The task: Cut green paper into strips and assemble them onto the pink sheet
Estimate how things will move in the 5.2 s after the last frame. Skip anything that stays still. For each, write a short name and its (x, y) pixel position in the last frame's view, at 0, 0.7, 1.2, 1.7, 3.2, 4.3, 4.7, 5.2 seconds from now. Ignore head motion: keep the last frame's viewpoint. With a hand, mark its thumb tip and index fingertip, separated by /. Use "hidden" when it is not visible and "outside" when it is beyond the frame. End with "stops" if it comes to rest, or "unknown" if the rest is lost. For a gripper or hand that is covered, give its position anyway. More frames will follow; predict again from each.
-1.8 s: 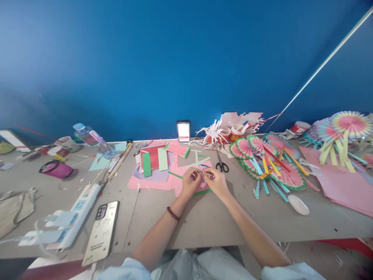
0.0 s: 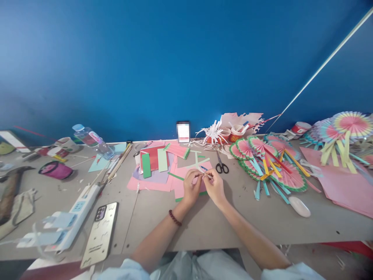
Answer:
roll of double-sided tape: (206, 172) (224, 159) (226, 164) stops
small green paper piece: (201, 175) (208, 180) (203, 175) stops
left hand: (201, 175)/(203, 177) (210, 180)/(210, 182) (203, 174)/(203, 178) (205, 175)/(203, 178) (202, 175)/(203, 176) stops
right hand: (206, 175)/(206, 177) (224, 161)/(223, 163) (224, 168)/(220, 166) (205, 174)/(205, 175) (206, 173)/(202, 175) (207, 170)/(207, 173) (216, 158)/(215, 160) (214, 132)/(209, 132)

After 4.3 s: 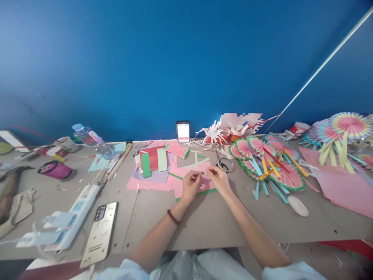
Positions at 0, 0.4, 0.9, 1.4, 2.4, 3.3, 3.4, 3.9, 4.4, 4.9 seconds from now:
small green paper piece: (202, 173) (200, 172) (202, 174) (205, 173) (219, 187) stops
left hand: (201, 174)/(201, 176) (200, 174)/(200, 176) (201, 175)/(202, 177) (202, 175)/(204, 176) (214, 192)/(216, 191) stops
right hand: (206, 170)/(207, 172) (216, 158)/(215, 160) (214, 133)/(209, 132) (210, 153)/(210, 156) (221, 185)/(222, 187) stops

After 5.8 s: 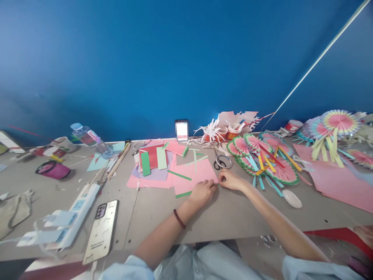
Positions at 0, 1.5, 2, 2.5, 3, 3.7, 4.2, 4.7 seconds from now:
short pale green paper strip: (195, 160) (195, 160) (195, 160) (195, 160) (196, 166) (200, 170) (200, 166) (196, 170)
left hand: (213, 190)/(215, 188) (211, 188)/(212, 187) (195, 173)/(197, 174) (197, 170)/(196, 169) (192, 168)/(194, 168) (196, 170)/(197, 172) (200, 168)/(198, 169) (194, 165)/(191, 170)
right hand: (221, 182)/(221, 184) (217, 181)/(219, 178) (217, 183)/(216, 184) (218, 183)/(215, 185) (215, 179)/(212, 179) (202, 167)/(205, 171) (202, 166)/(205, 170) (207, 166)/(208, 168)

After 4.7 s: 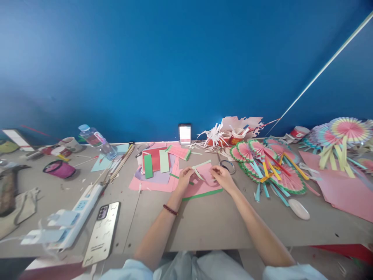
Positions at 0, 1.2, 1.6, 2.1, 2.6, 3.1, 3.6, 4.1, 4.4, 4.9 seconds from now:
roll of double-sided tape: (227, 166) (207, 165) (207, 165) (208, 174) (213, 173) (210, 175) (211, 183) stops
short pale green paper strip: (199, 174) (204, 179) (205, 178) (203, 178) (195, 171) (192, 165) (199, 169) (201, 173) stops
left hand: (196, 169)/(193, 174) (204, 180)/(205, 180) (205, 179)/(205, 180) (200, 173)/(200, 176) (187, 164)/(187, 169) (192, 165)/(190, 166) (196, 167)/(193, 168) (201, 171)/(202, 172) stops
right hand: (210, 171)/(211, 173) (206, 174)/(206, 175) (206, 173)/(206, 171) (206, 173)/(206, 175) (209, 169)/(210, 171) (209, 170)/(211, 172) (206, 175)/(208, 178) (204, 174)/(207, 176) stops

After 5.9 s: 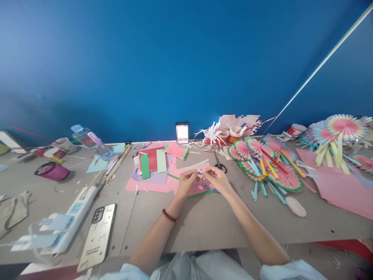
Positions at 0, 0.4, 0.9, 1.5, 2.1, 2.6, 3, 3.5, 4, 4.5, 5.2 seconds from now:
left hand: (199, 171)/(201, 174) (199, 171)/(201, 174) (202, 173)/(203, 173) (196, 168)/(198, 171) (195, 168)/(197, 171) (193, 167)/(196, 168) (201, 172)/(200, 170) (198, 170)/(198, 173) (196, 169)/(198, 172) (199, 170)/(198, 174) (196, 168)/(197, 174)

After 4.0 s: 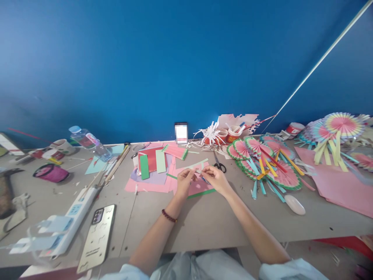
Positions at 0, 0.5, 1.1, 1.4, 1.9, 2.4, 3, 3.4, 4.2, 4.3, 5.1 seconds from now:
roll of double-sided tape: (205, 178) (206, 178) (206, 181) (206, 181) (209, 183) (211, 184) (209, 184) (209, 183) (206, 176) (206, 175) (210, 166)
short pale green paper strip: (197, 173) (197, 172) (195, 170) (196, 169) (193, 169) (193, 169) (192, 168) (192, 167) (189, 165) (189, 165) (201, 165)
left hand: (195, 168)/(198, 172) (199, 170)/(198, 174) (195, 168)/(196, 174) (200, 170)/(199, 173) (197, 168)/(196, 172) (194, 167)/(196, 173) (200, 171)/(199, 175) (199, 170)/(198, 176) (195, 168)/(194, 172) (195, 168)/(194, 171) (201, 174)/(200, 170)

